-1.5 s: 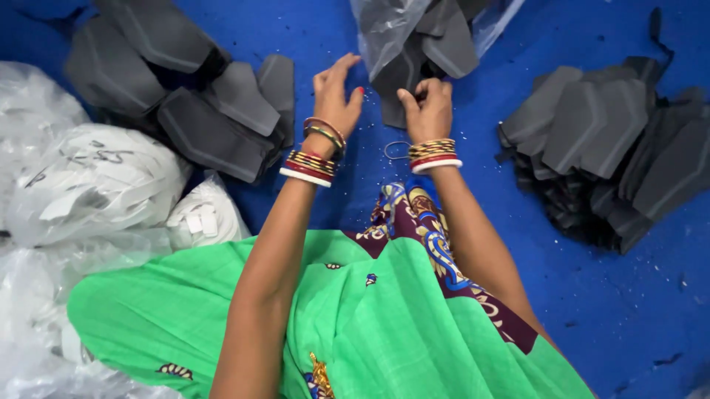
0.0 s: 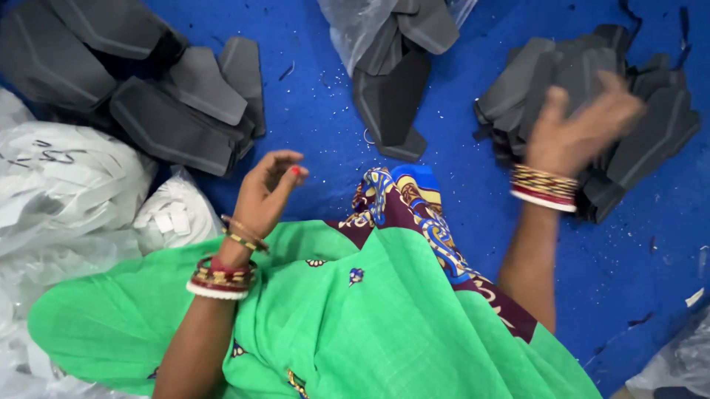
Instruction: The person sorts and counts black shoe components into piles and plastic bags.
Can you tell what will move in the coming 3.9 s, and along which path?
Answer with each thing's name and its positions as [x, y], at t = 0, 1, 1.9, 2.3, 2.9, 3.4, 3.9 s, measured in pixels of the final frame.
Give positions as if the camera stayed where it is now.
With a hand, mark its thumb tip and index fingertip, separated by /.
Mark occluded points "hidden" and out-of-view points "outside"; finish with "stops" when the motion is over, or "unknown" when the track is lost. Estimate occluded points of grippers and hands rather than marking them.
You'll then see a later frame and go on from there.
clear plastic bag: [372, 22] [372, 22] [372, 22] outside outside outside [483, 2]
black shoe piece: [579, 75] [631, 114] [631, 114] [631, 114] hidden hidden hidden
black shoe piece: [394, 100] [419, 127] [411, 63] [444, 113] [586, 135] stops
left hand: [295, 169]/[302, 158] [401, 134]/[403, 123] [365, 70]/[346, 18] outside [343, 5]/outside [310, 7]/outside [315, 147]/[318, 134]
right hand: [538, 98]/[582, 83] [446, 169]/[467, 154] [380, 74]/[429, 51] [475, 118]/[461, 110] outside [365, 73]/[375, 34] [346, 52]/[363, 48]

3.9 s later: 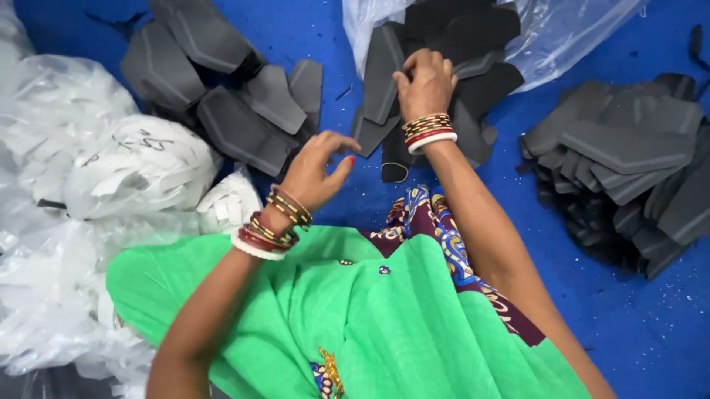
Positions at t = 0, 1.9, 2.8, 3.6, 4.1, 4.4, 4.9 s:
stack of black shoe pieces: hidden hidden [338, 222] [352, 208] [374, 211] [367, 200] outside
right hand: [390, 75]/[407, 72] [240, 147]/[229, 127] [388, 179]/[384, 145] [379, 173]/[370, 156] [392, 166]/[378, 155] [380, 182]/[370, 180] outside

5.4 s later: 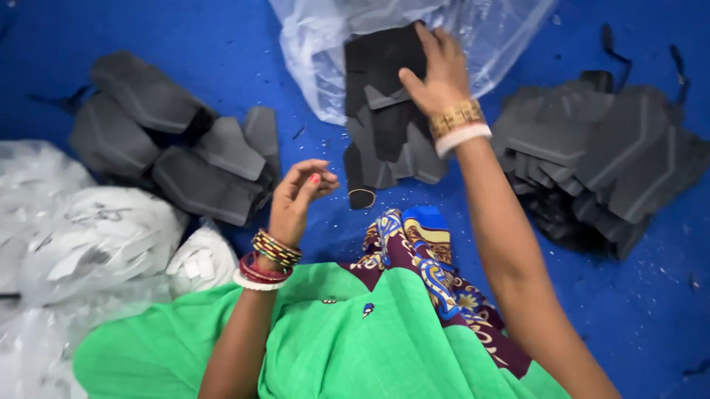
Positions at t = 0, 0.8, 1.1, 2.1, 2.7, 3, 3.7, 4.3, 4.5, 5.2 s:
small stack of black shoe pieces: hidden hidden hidden hidden hidden hidden [395, 112] [391, 131] [348, 124] [299, 183]
black shoe piece: hidden hidden [382, 125] [399, 126] [571, 145] stops
black shoe piece: hidden hidden hidden hidden [408, 125] [414, 128] [478, 130] [616, 157] stops
left hand: [313, 175]/[323, 165] [327, 180]/[335, 170] [328, 177]/[337, 167] [381, 113]/[376, 102] [380, 131]/[366, 112] [382, 131]/[366, 113] [411, 168]/[407, 158] [364, 130]/[360, 103] [339, 140]/[349, 115] [291, 174]/[321, 184]
right hand: [407, 77]/[424, 33] [407, 124]/[404, 108] [397, 137]/[403, 93] [398, 143]/[412, 108] [606, 165]/[591, 154] [433, 147]/[450, 115] [488, 138]/[503, 128] [407, 147]/[419, 136] [388, 142]/[414, 133] [377, 145]/[416, 123]

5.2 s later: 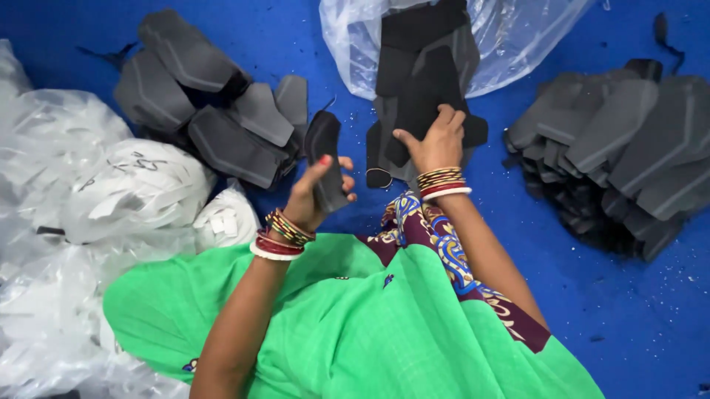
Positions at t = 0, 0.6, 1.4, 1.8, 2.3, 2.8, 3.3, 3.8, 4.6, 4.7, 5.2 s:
small stack of black shoe pieces: [325, 158] [325, 147] [321, 150] [320, 150] [317, 147] [319, 139] [324, 147] [323, 143] [323, 148] [324, 147] [331, 147]
black shoe piece: [427, 100] [392, 103] [596, 112] [591, 119] [591, 119] [591, 119] hidden hidden hidden hidden hidden
black shoe piece: hidden hidden [392, 140] [398, 123] [643, 114] [633, 139] hidden hidden hidden hidden hidden
black shoe piece: hidden hidden hidden hidden [403, 148] [464, 155] [650, 138] [650, 138] hidden hidden hidden
black shoe piece: hidden [447, 130] [447, 130] [447, 130] [447, 130] [447, 130] [450, 129] [693, 102] hidden hidden hidden
black shoe piece: hidden hidden hidden hidden hidden hidden hidden [407, 112] [677, 89] [674, 118] [674, 118]
black shoe piece: hidden hidden [444, 162] [444, 162] [444, 162] [444, 162] [444, 162] [444, 162] [444, 162] [444, 162] [481, 155]
left hand: [316, 150]/[345, 162] [312, 136]/[347, 146] [300, 129]/[343, 150] [291, 132]/[342, 147] [301, 131]/[343, 138] [322, 135]/[346, 151] [319, 150]/[341, 143] [314, 133]/[342, 160] [313, 139]/[341, 161] [314, 138]/[342, 158] [320, 137]/[348, 163]
right hand: [400, 127]/[441, 106] [359, 138]/[364, 122] [543, 121]/[566, 107] [394, 131]/[419, 113] [599, 130]/[634, 125] [495, 150]/[496, 140] [443, 148]/[440, 113] [672, 164]/[674, 151] [637, 148]/[639, 141] [632, 159]/[634, 146] [493, 149]/[503, 137]

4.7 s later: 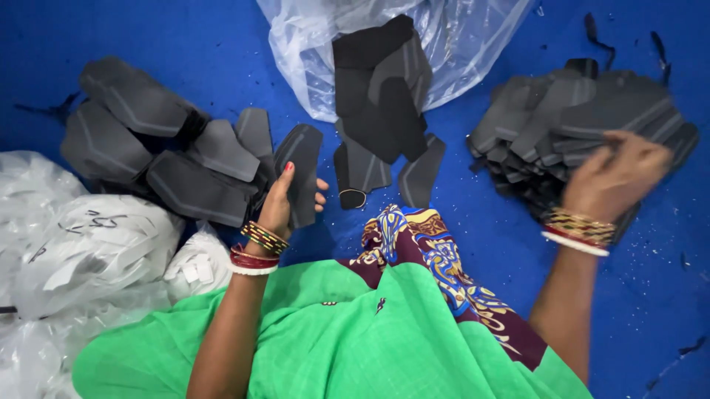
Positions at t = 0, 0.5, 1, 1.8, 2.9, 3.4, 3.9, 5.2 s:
small stack of black shoe pieces: [298, 172] [304, 170] [300, 168] [286, 169] [293, 167] [289, 158] [269, 156] [285, 161]
black shoe piece: [422, 172] [450, 167] [531, 92] [574, 112] [574, 112] hidden hidden hidden
black shoe piece: [402, 116] [402, 116] [402, 116] [635, 110] [621, 118] hidden hidden hidden
black shoe piece: hidden [382, 133] [382, 133] [382, 133] [369, 139] [359, 143] [478, 121] [580, 144]
left hand: [288, 163]/[318, 180] [294, 162]/[325, 184] [292, 162]/[329, 176] [274, 163]/[311, 174] [280, 164]/[316, 175] [277, 153]/[313, 164] [257, 152]/[299, 160] [270, 156]/[305, 162]
right hand: [590, 156]/[591, 144] [463, 156]/[472, 144] [555, 131]/[571, 122] [586, 147]/[591, 144] [364, 157]/[378, 130] [341, 164]/[368, 128] [474, 144]/[489, 121] [355, 142]/[376, 123]

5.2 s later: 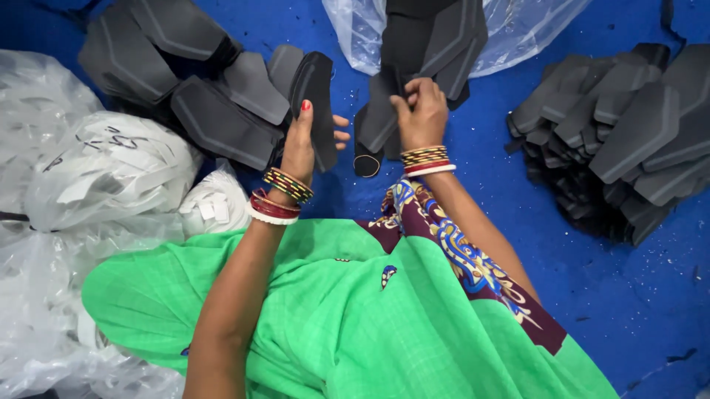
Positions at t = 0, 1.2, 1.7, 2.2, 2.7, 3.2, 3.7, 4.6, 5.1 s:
black shoe piece: [383, 111] [688, 120] [652, 115] hidden hidden hidden hidden hidden hidden
black shoe piece: [367, 150] [367, 150] [384, 107] [577, 131] [642, 122] hidden hidden hidden hidden
black shoe piece: hidden hidden hidden [448, 33] [452, 7] [571, 79] [678, 99] hidden hidden
black shoe piece: hidden hidden hidden hidden hidden [415, 44] [410, 47] [704, 90] [687, 101]
black shoe piece: hidden hidden hidden hidden hidden [476, 16] [476, 16] [476, 16] [456, 17]
right hand: [390, 102]/[416, 85] [646, 122]/[702, 109] [369, 113]/[391, 67] [610, 111]/[629, 83] [441, 23]/outside [582, 94]/[615, 65] [397, 48]/[438, 20] [634, 87]/[668, 69] [440, 30]/[474, 10]

